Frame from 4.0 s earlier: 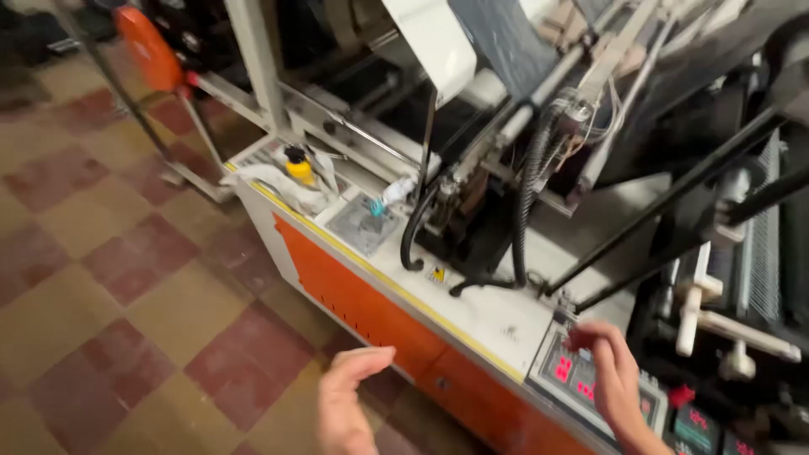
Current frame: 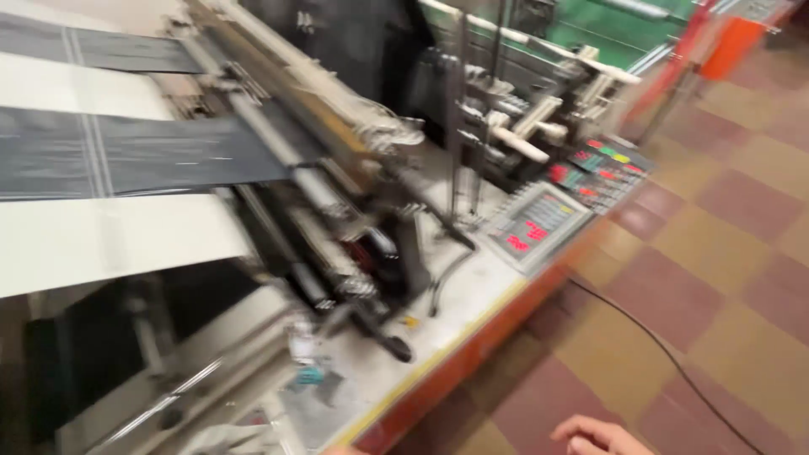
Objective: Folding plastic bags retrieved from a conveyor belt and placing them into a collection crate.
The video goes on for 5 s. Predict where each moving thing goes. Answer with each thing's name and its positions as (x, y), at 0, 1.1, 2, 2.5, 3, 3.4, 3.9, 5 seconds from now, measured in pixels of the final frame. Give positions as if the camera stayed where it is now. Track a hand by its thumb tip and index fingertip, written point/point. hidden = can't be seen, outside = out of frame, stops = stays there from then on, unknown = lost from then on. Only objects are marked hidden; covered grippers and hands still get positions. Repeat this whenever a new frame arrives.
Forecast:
left hand: (409, 440)/(407, 449) outside/(794, 147) outside outside outside outside outside outside
right hand: (576, 445)/(566, 441) outside outside outside outside outside outside outside

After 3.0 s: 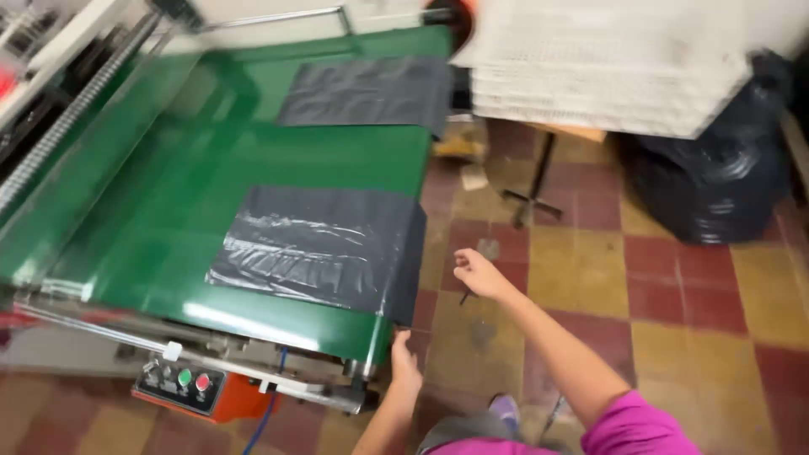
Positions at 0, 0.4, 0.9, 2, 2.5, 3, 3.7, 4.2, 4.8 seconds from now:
dark gray plastic bag stack: (322, 250) (336, 233) (290, 202) (289, 219) (303, 216) (319, 227) (349, 232) (321, 214) (333, 218)
dark gray plastic bag stack: (367, 94) (367, 94) (367, 94) (367, 94) (367, 94) (367, 94) (367, 94) (367, 94) (387, 73)
left hand: (406, 317)/(410, 312) (414, 304)/(421, 309) (259, 269)/(280, 247) (247, 296)/(272, 262) (297, 224)/(266, 226) (317, 249)/(264, 262) (297, 234)/(321, 233) (356, 143)/(309, 141) (410, 43)/(406, 38)
right hand: (455, 263)/(455, 249) (426, 201)/(424, 197) (314, 138)/(315, 153) (303, 171)/(292, 171) (296, 211)/(267, 200) (320, 197)/(304, 167) (360, 208)/(364, 218) (451, 134)/(444, 145) (468, 53)/(464, 49)

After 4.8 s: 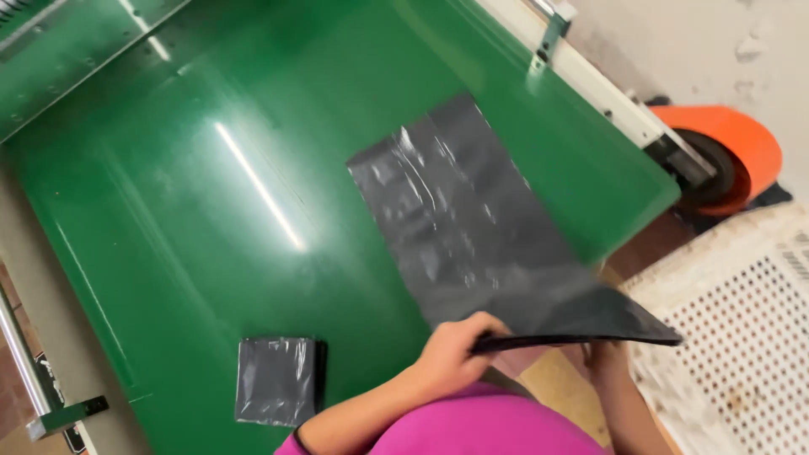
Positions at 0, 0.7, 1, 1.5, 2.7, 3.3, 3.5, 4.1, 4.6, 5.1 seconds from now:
dark gray plastic bag stack: (480, 240) (462, 222) (459, 220) (460, 250) (505, 252) (316, 341) (333, 332) (345, 317) (340, 340) (359, 360)
left hand: (498, 349)/(501, 332) (362, 178)/(347, 171) (414, 217)/(422, 206) (369, 248)/(395, 245) (463, 248)/(448, 239) (219, 400)/(193, 391) (246, 381)/(217, 383) outside (65, 439)/(31, 426) (258, 411)/(284, 387)
right hand: (598, 313)/(603, 292) (473, 148)/(472, 109) (467, 146)/(466, 133) (521, 259)/(508, 249) (520, 270)/(508, 268) (287, 378)/(285, 356) (293, 372)/(295, 348) (284, 354)/(286, 336) (286, 370)/(288, 349) (348, 384)/(354, 352)

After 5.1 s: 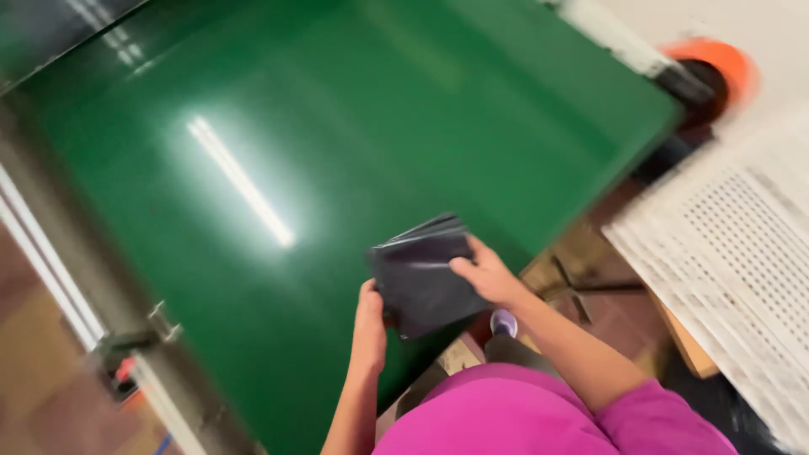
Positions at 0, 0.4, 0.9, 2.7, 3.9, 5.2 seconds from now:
dark gray plastic bag stack: (427, 276) (693, 240) (735, 188) hidden hidden (767, 179)
left hand: (372, 292)/(383, 279) (652, 228)/(646, 218) (692, 217)/(670, 195) unknown
right hand: (456, 257)/(449, 237) (720, 240)/(724, 219) (764, 196)/(760, 195) (410, 417)/(392, 410) (420, 286)/(374, 313) (744, 205)/(728, 209)

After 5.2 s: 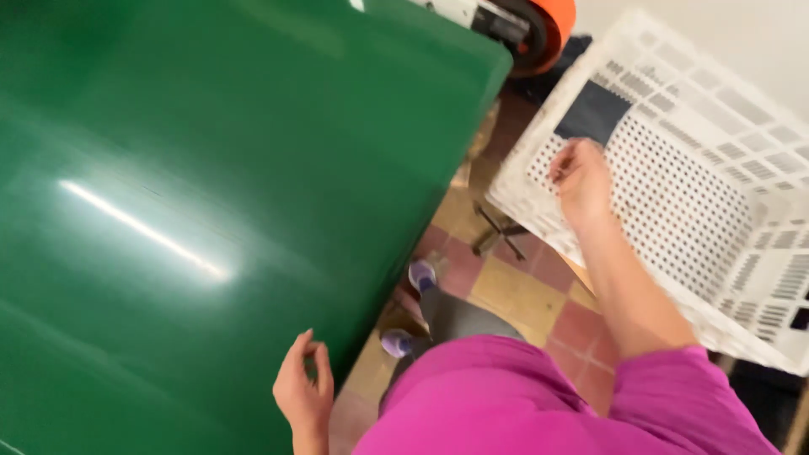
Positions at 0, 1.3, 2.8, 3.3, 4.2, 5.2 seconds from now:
white perforated plastic crate: (670, 196) (670, 196) (689, 194) (721, 192) hidden (566, 185)
left hand: (317, 350)/(300, 336) (559, 175)/(545, 146) (572, 119)/(567, 99) (576, 122)/(570, 91) outside (344, 305)/(319, 285)
right hand: (579, 146)/(567, 153) (591, 128)/(600, 136) outside (800, 292)/outside (308, 317)/(284, 290) (378, 185)/(376, 159)

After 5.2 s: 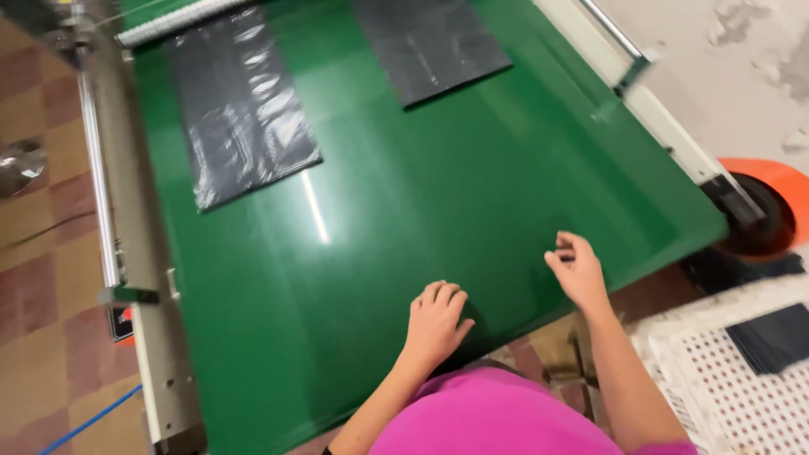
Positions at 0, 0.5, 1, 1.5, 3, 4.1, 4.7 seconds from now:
dark gray plastic bag stack: (430, 44) (430, 44) (548, 211) (511, 210) (535, 225) (535, 245) (536, 244)
left hand: (471, 326)/(465, 297) (535, 315)/(521, 262) (558, 343)/(559, 336) (441, 183)/(440, 189) (502, 237)/(483, 206) (507, 228)/(499, 241) (346, 413)/(342, 440)
right hand: (548, 256)/(560, 235) (613, 219)/(651, 210) (659, 288)/(666, 272) (567, 122)/(555, 147) (545, 240)/(540, 215) (562, 253)/(541, 252) (474, 376)/(467, 376)

